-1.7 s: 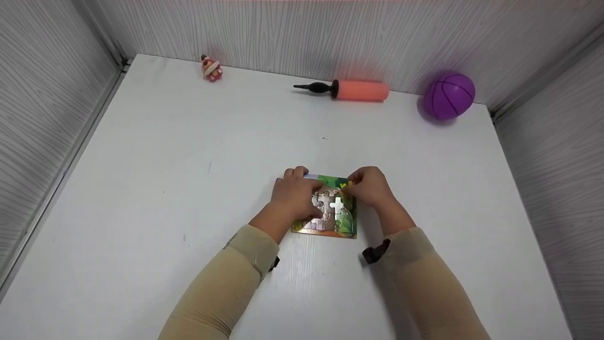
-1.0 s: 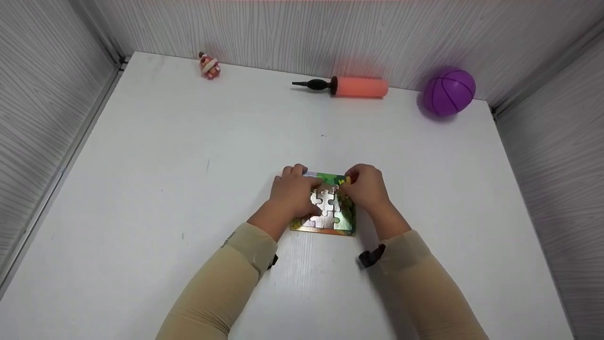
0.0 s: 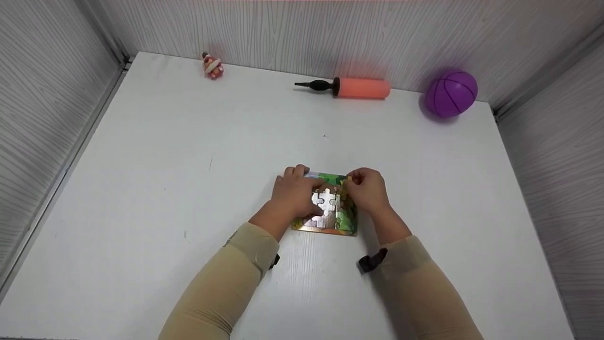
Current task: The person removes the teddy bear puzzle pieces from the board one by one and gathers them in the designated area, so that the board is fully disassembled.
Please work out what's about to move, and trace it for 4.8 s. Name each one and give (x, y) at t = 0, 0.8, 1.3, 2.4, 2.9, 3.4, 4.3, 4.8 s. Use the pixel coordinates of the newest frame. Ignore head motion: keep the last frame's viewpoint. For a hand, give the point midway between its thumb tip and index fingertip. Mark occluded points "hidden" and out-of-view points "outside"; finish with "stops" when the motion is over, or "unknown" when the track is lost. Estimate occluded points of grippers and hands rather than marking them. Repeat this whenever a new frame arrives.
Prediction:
puzzle corner piece with yellow butterfly: (345, 180) (345, 181) (346, 182) (378, 172) stops
right hand: (344, 175) (345, 174) (343, 177) (379, 160) (389, 159) (387, 160) (379, 169) (373, 159)

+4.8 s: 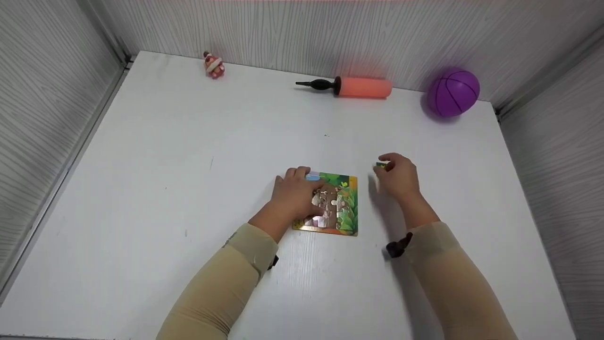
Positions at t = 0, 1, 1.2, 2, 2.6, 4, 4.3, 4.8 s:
green and brown puzzle edge piece: (329, 180) (329, 180) (329, 180) (329, 180) (329, 180) (338, 178) (353, 174) (386, 168)
left hand: (322, 191) (314, 188) (314, 189) (312, 199) stops
right hand: (374, 159) (332, 183) (331, 186) (331, 183) (325, 178) (342, 173) (356, 167) (391, 162)

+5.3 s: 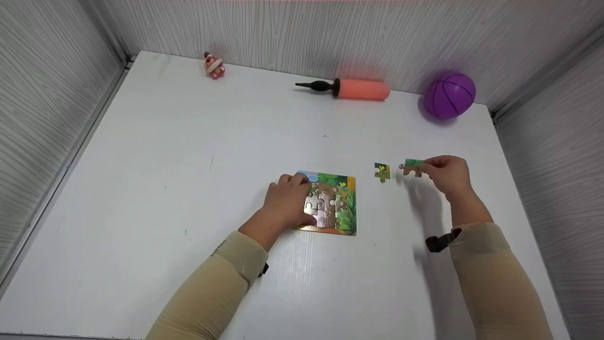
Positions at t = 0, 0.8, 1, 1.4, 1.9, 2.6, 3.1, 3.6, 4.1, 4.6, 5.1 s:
right hand: (417, 160) (422, 164) (420, 166) (409, 176) (408, 176) (407, 174) (363, 161) (316, 178) stops

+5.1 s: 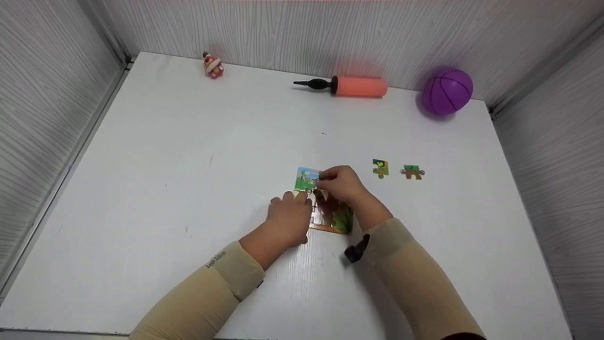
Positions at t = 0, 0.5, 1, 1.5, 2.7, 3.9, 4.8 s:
blue and green puzzle corner piece: (307, 178) (306, 177) (306, 179) (306, 179) (278, 172) (291, 164) (391, 154)
right hand: (313, 176) (309, 176) (312, 173) (309, 174) (307, 174) (293, 163) (391, 152)

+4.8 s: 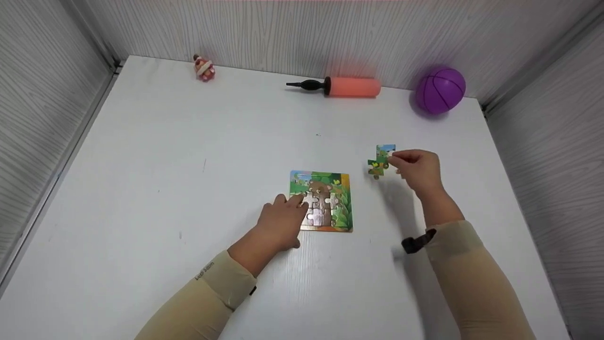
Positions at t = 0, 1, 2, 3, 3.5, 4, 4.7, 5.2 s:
blue and green puzzle corner piece: (385, 155) (443, 169) (438, 174) stops
left hand: (300, 220) (300, 220) (300, 220) (303, 216) (310, 223) (311, 225) stops
right hand: (386, 152) (448, 167) (446, 171) (345, 190) (337, 197) (338, 197) (336, 193) (337, 190)

